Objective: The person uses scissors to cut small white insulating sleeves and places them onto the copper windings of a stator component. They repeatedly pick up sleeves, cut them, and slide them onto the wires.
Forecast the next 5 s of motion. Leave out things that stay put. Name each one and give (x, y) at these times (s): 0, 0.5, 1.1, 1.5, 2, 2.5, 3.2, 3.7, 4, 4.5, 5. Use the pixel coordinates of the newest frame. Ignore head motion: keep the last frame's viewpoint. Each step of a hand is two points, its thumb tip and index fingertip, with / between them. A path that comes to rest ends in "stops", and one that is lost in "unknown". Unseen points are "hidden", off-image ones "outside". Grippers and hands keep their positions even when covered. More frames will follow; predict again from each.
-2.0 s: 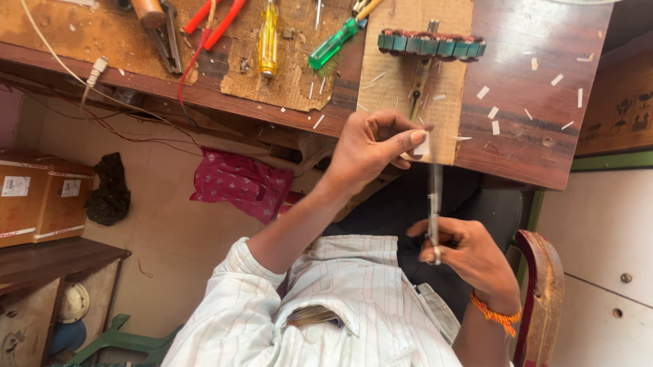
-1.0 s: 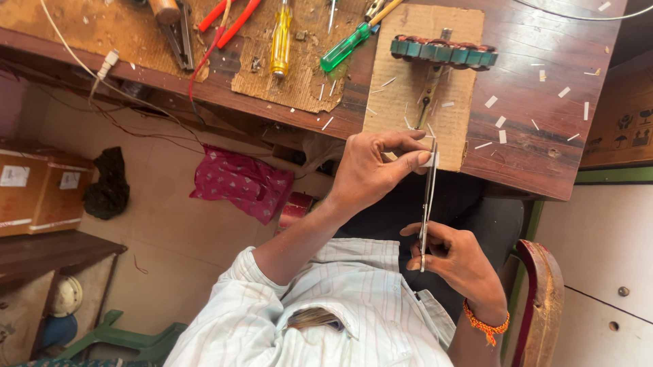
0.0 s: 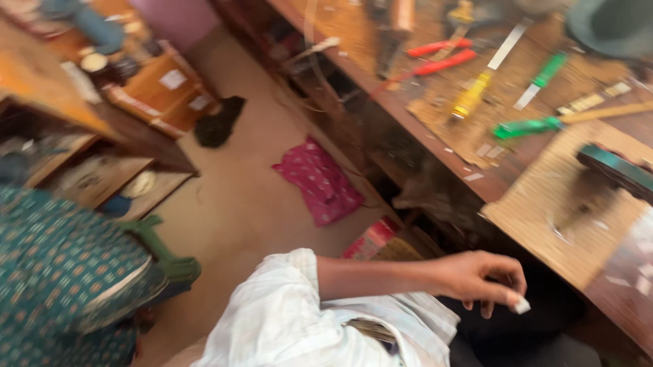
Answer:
steel scissors: (605, 292) outside stops
small white insulating sleeve: (521, 305) (524, 285) (511, 288) (529, 292) (543, 275) (544, 271) (521, 261) (514, 289) (517, 284) (526, 264) (523, 266)
left hand: (519, 297)/(518, 296) (519, 281)/(519, 280) (508, 288)/(515, 282) (528, 290)/(530, 287) (535, 271)/(538, 268) (529, 270)/(539, 262) (516, 262)/(523, 257) (510, 289)/(510, 284) (514, 284)/(513, 280) (523, 262)/(532, 261) (525, 262)/(529, 257)
right hand: (590, 327)/(626, 308) (528, 282)/(543, 268) (511, 290)/(520, 282) (527, 297)/(540, 294) (544, 277)/(557, 269) (544, 272)/(542, 267) (518, 261)/(533, 259) (502, 287)/(525, 294) (515, 286)/(532, 289) (528, 265)/(531, 259) (517, 262)/(531, 258)

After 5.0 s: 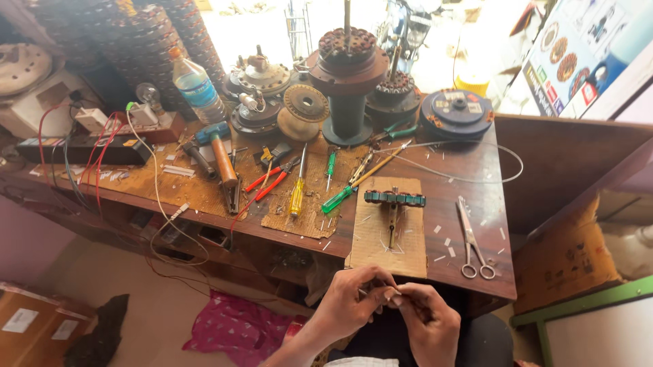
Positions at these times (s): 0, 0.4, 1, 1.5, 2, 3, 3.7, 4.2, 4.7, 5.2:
green stator with copper windings and shaft: (395, 199) (395, 199) (395, 199) (395, 199) (395, 199) (413, 206) (400, 225) (402, 227) (400, 226) (405, 223)
small white insulating sleeve: (396, 296) (385, 307) (398, 326) (417, 314) (433, 305) (465, 287) (408, 247) (408, 254) (471, 210) (417, 226)
left hand: (390, 291)/(390, 286) (382, 312)/(382, 298) (397, 329)/(395, 314) (398, 329)/(398, 323) (209, 89)/(182, 81) (415, 217)/(410, 159) (402, 239)/(406, 199) (404, 236)/(411, 215) (400, 232)/(405, 212) (411, 231)/(416, 210)
right hand: (395, 295)/(401, 287) (390, 308)/(390, 306) (403, 324)/(403, 331) (397, 336)/(387, 336) (435, 304)/(430, 306) (466, 284)/(470, 284) (412, 247)/(417, 246) (411, 251)/(418, 251) (482, 213)/(489, 208) (426, 225)/(425, 221)

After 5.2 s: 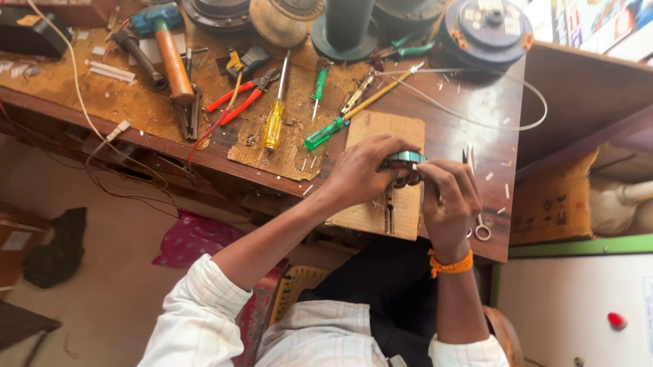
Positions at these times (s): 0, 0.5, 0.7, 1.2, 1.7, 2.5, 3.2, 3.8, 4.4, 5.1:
green stator with copper windings and shaft: (402, 163) (413, 165) (409, 165) (399, 165) (407, 175) (407, 164) (389, 162) (390, 183) (381, 194) (375, 197)
small white insulating sleeve: (415, 167) (427, 168) (422, 167) (412, 167) (418, 180) hidden hidden hidden hidden hidden
left hand: (406, 172)/(417, 148) (416, 174)/(428, 151) (413, 174)/(425, 150) (404, 170)/(413, 141) (410, 185)/(415, 164) (406, 174)/(407, 155) (388, 171)/(404, 153) (395, 200)/(386, 171) (381, 207)/(376, 180) (380, 205)/(369, 185)
right hand: (426, 167)/(426, 163) (433, 171)/(437, 163) (428, 172)/(430, 162) (421, 169)/(419, 161) (430, 184)/(429, 177) (422, 185)/(418, 170) (397, 173)/(405, 160) (398, 198)/(407, 169) (387, 209)/(392, 179) (384, 206)/(389, 183)

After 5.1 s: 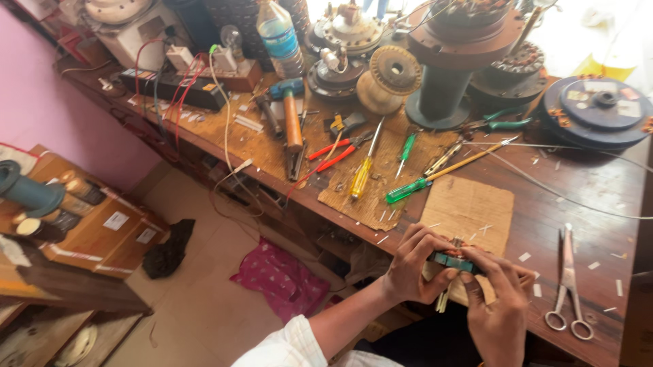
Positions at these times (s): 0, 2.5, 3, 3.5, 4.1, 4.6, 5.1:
steel scissors: (568, 280) (568, 280) (568, 280) (568, 280) (579, 275) (579, 275) (579, 299)
green stator with copper windings and shaft: (453, 261) (492, 214) stops
small white insulating sleeve: hidden hidden (224, 125) hidden hidden hidden (458, 278)
left hand: (458, 270)/(448, 247) (233, 108)/(246, 73) (222, 112)/(217, 65) (219, 141)/(219, 130) (236, 131)/(234, 124) (271, 139)/(269, 143) (463, 281)/(464, 274)

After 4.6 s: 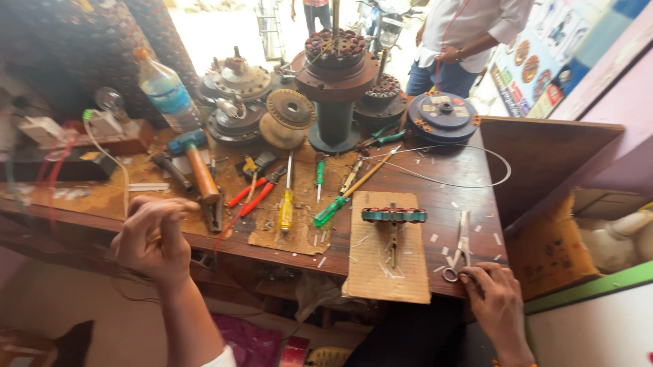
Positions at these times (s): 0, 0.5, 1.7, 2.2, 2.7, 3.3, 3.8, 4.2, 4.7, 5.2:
steel scissors: (463, 246) (472, 265) (536, 329) (494, 314) (592, 330) (614, 326) (632, 342) (582, 335) (445, 288) (413, 306)
small white insulating sleeve: hidden (383, 279) hidden (386, 266) (392, 269) (401, 274) (396, 279) (386, 238) (411, 257) (409, 266)
left hand: (175, 202)/(173, 206) (387, 281)/(386, 274) (364, 296)/(359, 291) (372, 265)/(373, 257) (367, 276)/(370, 273) (391, 273)/(389, 266) (402, 284)/(395, 259) (385, 241)/(385, 233) (405, 258)/(406, 248) (408, 259)/(409, 255)
right hand: (462, 277)/(466, 268) (483, 296)/(492, 290) (515, 342)/(518, 305) (465, 355)/(453, 332) (558, 345)/(547, 329) (571, 339)/(566, 331) (594, 346)/(590, 343) (592, 342)/(587, 344) (420, 353)/(403, 317) outside/(386, 338)

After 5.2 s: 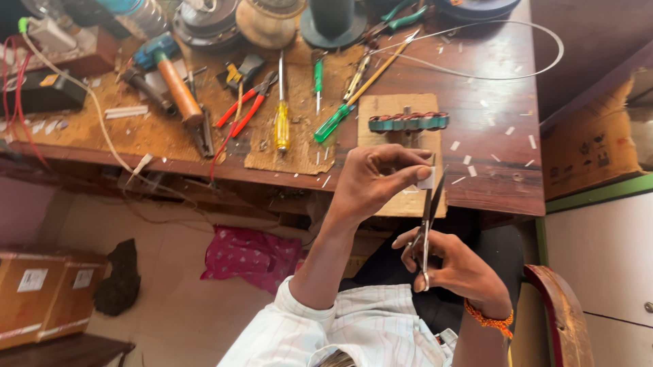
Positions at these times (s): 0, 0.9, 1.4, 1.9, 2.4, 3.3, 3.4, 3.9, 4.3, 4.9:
steel scissors: (428, 222) (429, 221) (425, 220) (425, 213) (549, 213) (563, 226) (561, 235) (539, 230) (560, 225) (587, 234)
small white insulating sleeve: (425, 178) (426, 182) (420, 179) (414, 171) (450, 189) (485, 207) (480, 206) (478, 213) (476, 220) hidden
left hand: (424, 171)/(425, 166) (428, 173)/(426, 168) (422, 170)/(420, 169) (415, 162)/(414, 159) (448, 194)/(465, 157) (484, 215)/(485, 200) (488, 214)/(487, 204) (469, 245)/(482, 240) (481, 231)/(498, 219) (403, 151)/(404, 145)
right hand: (409, 291)/(397, 249) (415, 290)/(400, 251) (416, 284)/(399, 248) (417, 271)/(408, 253) (507, 232)/(475, 199) (490, 221)/(496, 214) (491, 219)/(501, 212) (464, 236)/(470, 220) (480, 227)/(481, 222) (509, 224)/(524, 212)

